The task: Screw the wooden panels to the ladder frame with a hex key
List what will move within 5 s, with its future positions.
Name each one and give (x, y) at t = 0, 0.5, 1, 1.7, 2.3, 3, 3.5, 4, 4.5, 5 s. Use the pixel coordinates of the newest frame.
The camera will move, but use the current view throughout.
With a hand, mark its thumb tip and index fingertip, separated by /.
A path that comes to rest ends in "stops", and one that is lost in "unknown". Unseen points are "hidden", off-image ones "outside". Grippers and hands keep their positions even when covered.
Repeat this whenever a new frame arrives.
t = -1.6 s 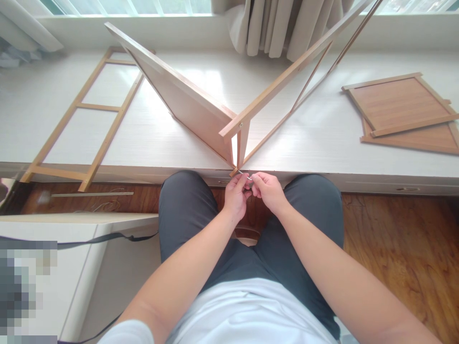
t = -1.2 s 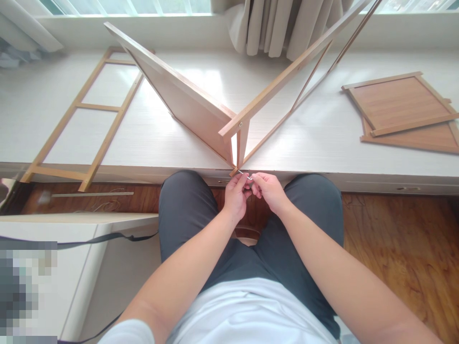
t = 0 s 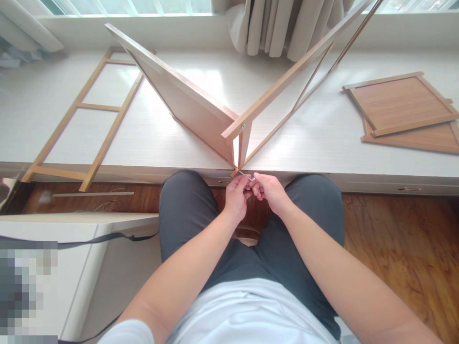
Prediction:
right hand: (253, 172)/(251, 185) (250, 175)/(251, 184) (248, 186)/(251, 184) (249, 189)/(250, 184) (250, 187)/(249, 181) (247, 186)/(247, 181) (247, 185)/(248, 181) stops

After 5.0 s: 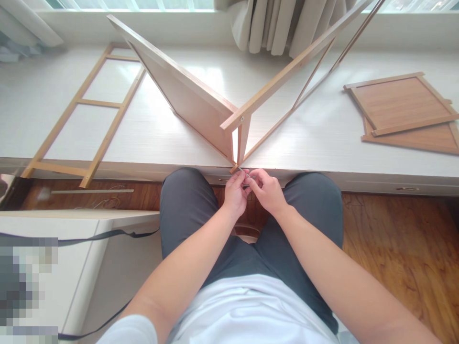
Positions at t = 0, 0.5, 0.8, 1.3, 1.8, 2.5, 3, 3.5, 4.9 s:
right hand: (248, 179)/(248, 179) (248, 179)/(249, 180) (249, 178)/(248, 179) (249, 178)/(248, 179) (249, 178)/(251, 176) (249, 177)/(249, 179) (251, 174)/(251, 182) stops

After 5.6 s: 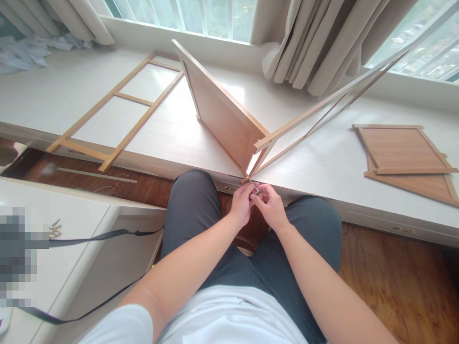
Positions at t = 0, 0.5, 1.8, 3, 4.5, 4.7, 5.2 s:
right hand: (252, 196)/(256, 193) (253, 196)/(256, 193) (255, 192)/(255, 194) (256, 191)/(253, 194) stops

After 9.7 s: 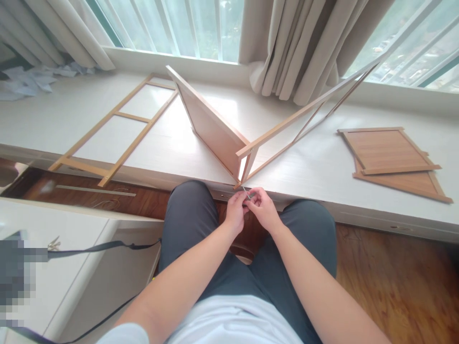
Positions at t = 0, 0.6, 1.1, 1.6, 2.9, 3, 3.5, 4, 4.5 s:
wooden ladder frame: (308, 122) (308, 122) (310, 121) (302, 122) (262, 140) (259, 145) (256, 156) stops
wooden panel with rails: (209, 129) (209, 129) (212, 128) (206, 126) (161, 114) (160, 113) (164, 108) (165, 114) (165, 114)
left hand: (249, 192)/(247, 195) (249, 193)/(249, 199) (249, 179)/(218, 159) (245, 165)/(219, 147) (181, 160)/(180, 165) (180, 161)/(179, 167) (177, 156)/(175, 159) (168, 177)/(139, 166) (169, 228)/(153, 209)
right hand: (248, 203)/(248, 196) (246, 199)/(244, 202) (247, 200)/(244, 201) (249, 199)/(246, 201) (257, 191)/(254, 199) (257, 191)/(254, 199) (254, 196)/(253, 204) (248, 207)/(249, 213) (242, 225)/(243, 230)

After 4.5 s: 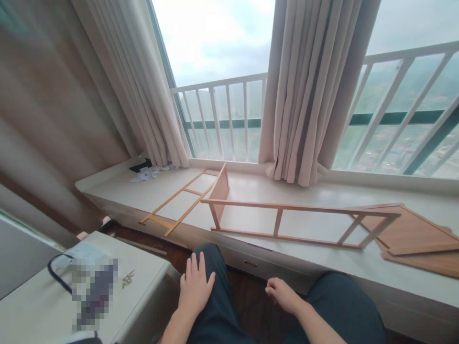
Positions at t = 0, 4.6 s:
wooden panel with rails: (409, 229) (330, 177)
left hand: (209, 274)/(201, 255) (270, 236)/(273, 228)
right hand: (269, 291)/(270, 296) (332, 171)/(336, 173)

